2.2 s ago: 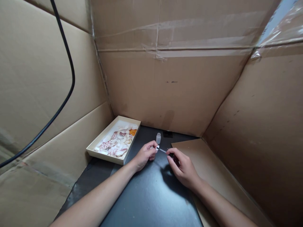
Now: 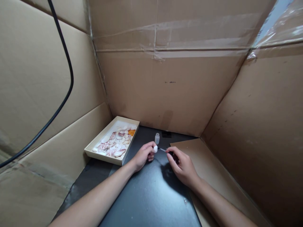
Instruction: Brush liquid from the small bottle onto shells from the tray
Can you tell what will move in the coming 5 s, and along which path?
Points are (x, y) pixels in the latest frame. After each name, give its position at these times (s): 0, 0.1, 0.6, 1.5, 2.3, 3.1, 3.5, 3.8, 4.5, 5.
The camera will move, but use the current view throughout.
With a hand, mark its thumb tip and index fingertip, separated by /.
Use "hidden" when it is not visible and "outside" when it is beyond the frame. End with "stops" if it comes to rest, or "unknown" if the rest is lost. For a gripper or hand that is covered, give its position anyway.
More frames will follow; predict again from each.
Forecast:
left hand: (155, 152)/(154, 150) (155, 152)/(153, 150) (155, 151)/(153, 150) (158, 150)/(153, 151) (158, 149)/(154, 151) (159, 148)/(155, 150) (159, 148)/(156, 150) (159, 147)/(155, 150) (160, 147)/(157, 149) (157, 144)/(153, 147)

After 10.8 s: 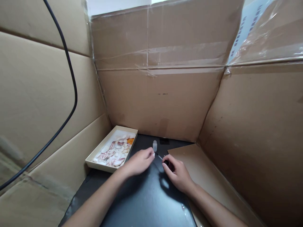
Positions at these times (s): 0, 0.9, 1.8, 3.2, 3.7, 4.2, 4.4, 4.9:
left hand: (154, 154)/(150, 158) (161, 160)/(159, 157) (158, 159)/(157, 156) (156, 154)/(156, 157) (157, 154)/(155, 154) stops

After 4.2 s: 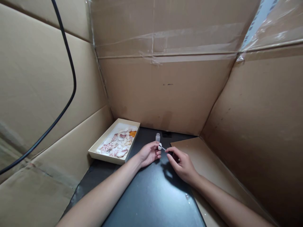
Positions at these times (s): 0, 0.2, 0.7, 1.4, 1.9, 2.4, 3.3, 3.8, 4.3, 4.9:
black bottle cap with brush: (169, 152) (171, 151) (169, 155) (171, 155) (168, 156) (169, 155) (172, 153) stops
left hand: (160, 145)/(159, 146) (160, 145)/(159, 146) (160, 145)/(159, 146) (160, 145)/(158, 146) (159, 145)/(159, 146) (160, 146)/(160, 147) (161, 142)/(162, 147) (161, 144)/(162, 147) (163, 149)/(163, 146) (162, 151)/(163, 146)
right hand: (168, 155)/(165, 153) (170, 155)/(167, 153) (169, 158)/(166, 156) (169, 159)/(166, 156) (169, 161)/(165, 157) (170, 159)/(165, 156) (173, 157)/(170, 152) (175, 156)/(172, 151) (174, 154)/(173, 150) (173, 154)/(171, 150)

